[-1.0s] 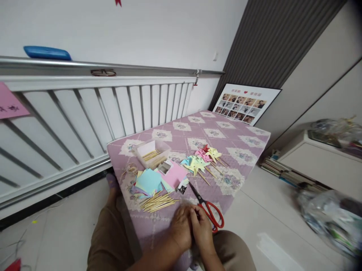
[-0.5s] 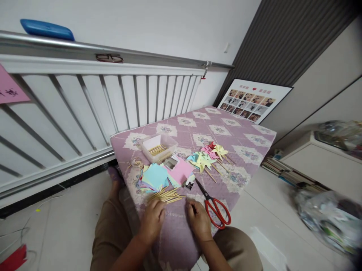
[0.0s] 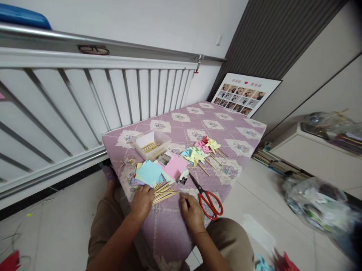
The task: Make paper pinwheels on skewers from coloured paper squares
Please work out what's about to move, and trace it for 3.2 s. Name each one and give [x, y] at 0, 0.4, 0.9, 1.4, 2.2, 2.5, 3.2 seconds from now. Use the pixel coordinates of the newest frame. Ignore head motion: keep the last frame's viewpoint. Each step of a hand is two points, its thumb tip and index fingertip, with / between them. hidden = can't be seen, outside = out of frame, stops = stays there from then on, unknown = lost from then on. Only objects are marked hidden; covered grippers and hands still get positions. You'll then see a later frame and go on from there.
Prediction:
left hand: [153, 194]/[154, 195] [152, 199]/[153, 201] [162, 207]/[163, 205] [152, 186]/[154, 184] [144, 178]/[146, 175] [144, 179]/[146, 176] [135, 167]/[141, 164]

